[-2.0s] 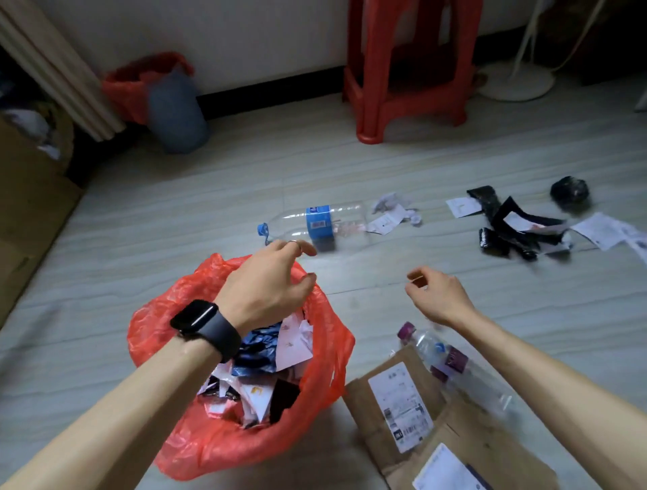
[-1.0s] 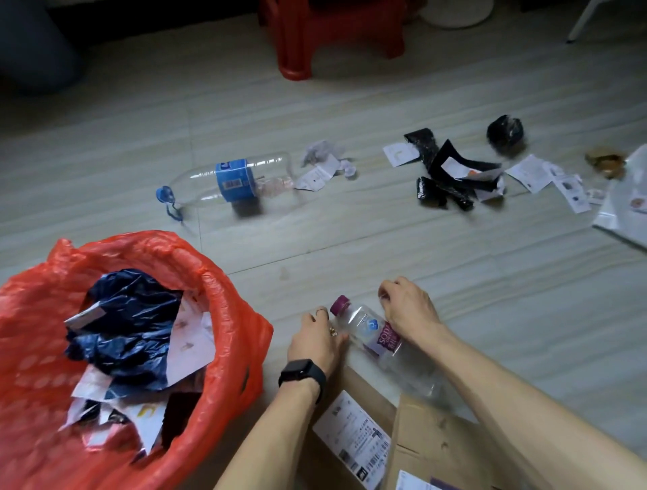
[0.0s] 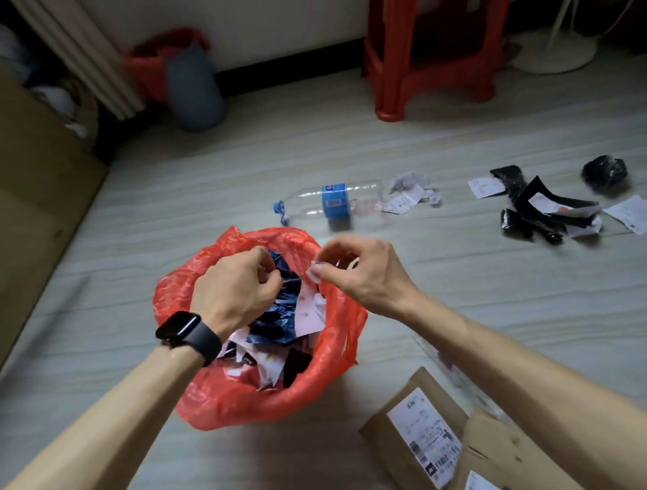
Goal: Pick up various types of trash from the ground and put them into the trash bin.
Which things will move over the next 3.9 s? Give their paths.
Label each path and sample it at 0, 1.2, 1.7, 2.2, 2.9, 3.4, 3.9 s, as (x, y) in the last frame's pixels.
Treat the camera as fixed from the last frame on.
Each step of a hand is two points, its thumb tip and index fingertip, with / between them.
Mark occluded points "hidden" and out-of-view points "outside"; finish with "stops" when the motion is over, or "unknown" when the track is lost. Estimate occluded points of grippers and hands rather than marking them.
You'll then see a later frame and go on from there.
left hand: (279, 270)/(269, 275) (368, 384)/(373, 344) (406, 284)/(401, 279) (231, 259)/(226, 239) (413, 231)/(412, 207) (429, 218)/(432, 192) (427, 199)/(431, 202)
right hand: (313, 269)/(316, 266) (431, 363)/(427, 354) (442, 223)/(446, 225) (272, 327)/(277, 319) (461, 265)/(465, 249) (440, 264)/(454, 227) (441, 264)/(453, 225)

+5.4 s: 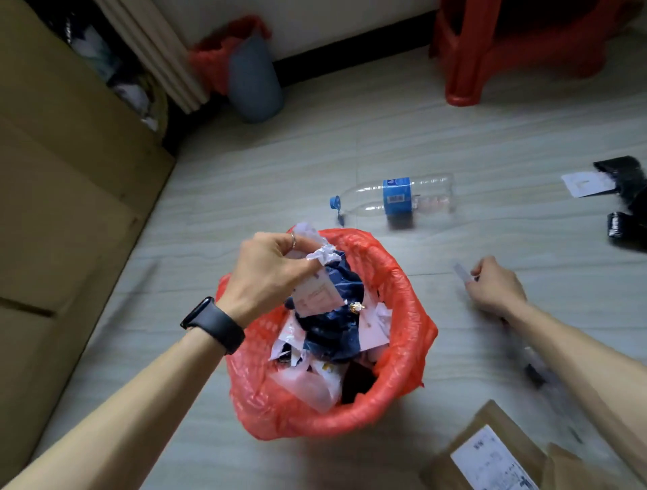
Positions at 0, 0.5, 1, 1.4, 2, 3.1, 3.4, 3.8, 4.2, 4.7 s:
crumpled white paper and receipt: (314, 275) (295, 328) (304, 313) hidden hidden hidden hidden hidden hidden hidden
black bubble wrap strip: (628, 202) (628, 202) (628, 202) (628, 202) (628, 202) (628, 202) (628, 202) (628, 202) outside (614, 263)
translucent oblong tag: (464, 274) (344, 331) (358, 361) stops
left hand: (327, 254)/(326, 255) (293, 348)/(295, 329) (319, 291)/(298, 290) (497, 218)/(495, 204) outside outside outside outside outside outside
right hand: (461, 271)/(476, 276) (358, 329)/(346, 318) (364, 293)/(356, 291) (521, 226)/(511, 220) outside outside outside outside outside outside

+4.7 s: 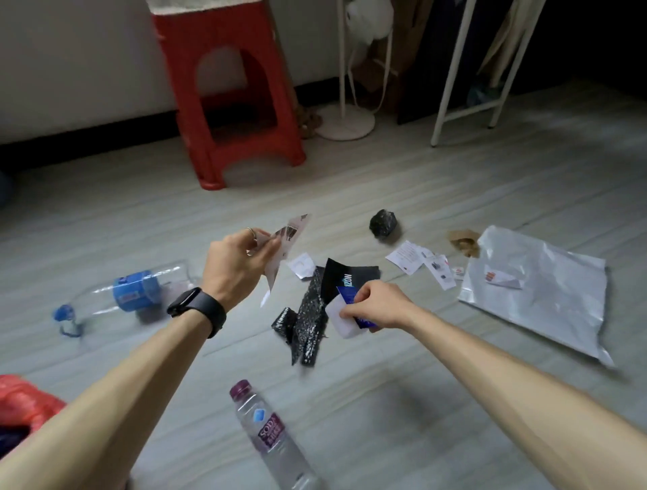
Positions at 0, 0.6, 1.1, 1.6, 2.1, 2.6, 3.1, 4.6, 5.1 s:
blue and white package: (349, 313) outside outside outside outside stops
black POIZON card: (349, 280) (349, 280) (349, 280) (349, 280) (349, 280) (349, 280) (352, 303) outside outside
black bubble wrap strip: (307, 321) (307, 321) (307, 321) (307, 321) (307, 321) (307, 321) (308, 303) outside outside
white label with orange mark: (284, 245) outside outside outside hidden hidden hidden hidden hidden
left hand: (278, 239)/(275, 246) outside outside outside (137, 342)/(138, 341) (312, 334)/(303, 306) (305, 339)/(300, 335) outside outside
right hand: (344, 314)/(360, 318) outside/(33, 360) outside outside (203, 375)/(203, 370) (348, 311)/(352, 284) (375, 328)/(381, 336) outside outside

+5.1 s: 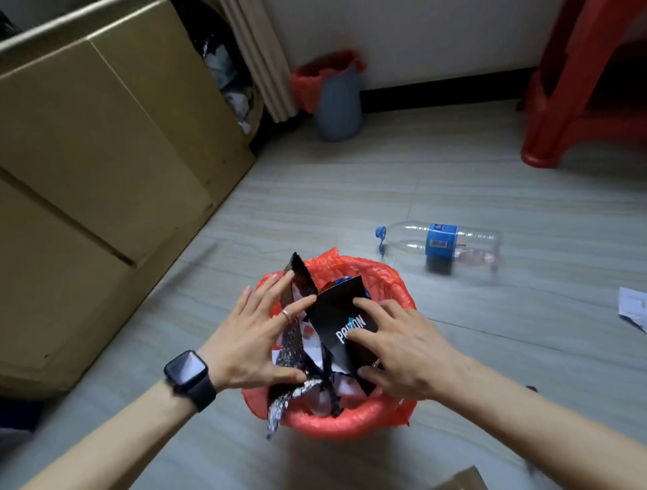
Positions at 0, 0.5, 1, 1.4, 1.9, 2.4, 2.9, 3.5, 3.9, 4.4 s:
black bubble wrap strip: (294, 343) (313, 363) (310, 374) stops
small white paper square: (634, 306) (634, 306) (634, 306) (634, 306) (634, 306) (634, 306) outside outside outside outside
left hand: (309, 379)/(312, 292) (310, 377)/(341, 307) (301, 334)/(330, 319) (539, 292)/(553, 273) outside outside outside outside outside outside
right hand: (357, 370)/(344, 330) (353, 377)/(342, 337) (384, 347)/(364, 328) (590, 361)/(578, 332) outside outside outside outside outside outside

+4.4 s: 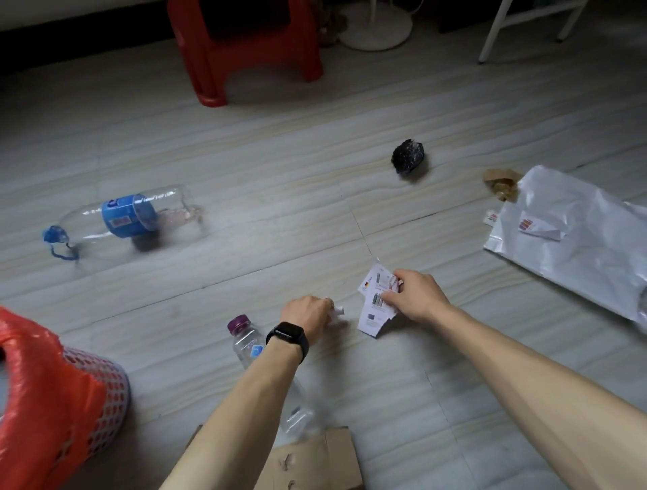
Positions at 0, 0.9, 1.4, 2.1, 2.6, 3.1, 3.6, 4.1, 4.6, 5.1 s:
small white paper square: (337, 311) outside outside outside hidden hidden hidden hidden hidden hidden
bunch of white printed tags: (377, 299) outside outside outside stops
crumpled brown tape: (501, 183) (501, 183) (501, 183) (501, 183) (501, 183) (501, 183) (501, 183) (501, 183) (505, 193) (432, 255)
white plastic mailer bag: (574, 237) (574, 237) (574, 237) (574, 237) (574, 237) (574, 237) (580, 243) (574, 251) (563, 253) (553, 267)
white label with red stripes: (540, 228) (540, 228) (540, 228) (540, 228) (540, 228) (540, 228) (533, 241) (530, 245) (529, 246) (507, 265)
left hand: (326, 311)/(326, 309) outside outside outside (221, 249)/(227, 227) (414, 300)/(414, 280) (450, 283)/(453, 257) (490, 218)/(491, 215) (509, 209)/(503, 205) (428, 260)/(425, 263)
right hand: (386, 295)/(394, 292) outside outside outside (297, 264)/(292, 260) (513, 289)/(522, 272) (518, 256)/(536, 238) (514, 261)/(533, 240) (515, 264)/(531, 242) (502, 283)/(509, 259)

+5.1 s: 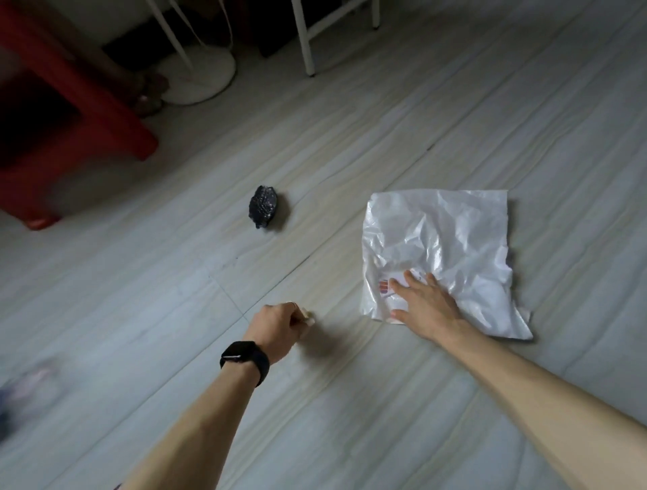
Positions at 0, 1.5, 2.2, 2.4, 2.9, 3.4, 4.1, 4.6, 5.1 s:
white plastic mailer bag: (442, 258) (303, 407) stops
white label with red stripes: (390, 285) outside outside stops
crumpled black plastic ball: (263, 206) (263, 206) (263, 206) (263, 206) (263, 206) (263, 206) (187, 307) outside outside
left hand: (304, 323)/(300, 330) outside outside outside (227, 323)/(227, 308) (284, 247)/(281, 226) (168, 303)/(180, 289) outside outside
right hand: (389, 309)/(391, 277) outside outside (36, 487)/(51, 456) (296, 310)/(306, 277) (317, 319)/(316, 264) (318, 310)/(321, 270) outside outside

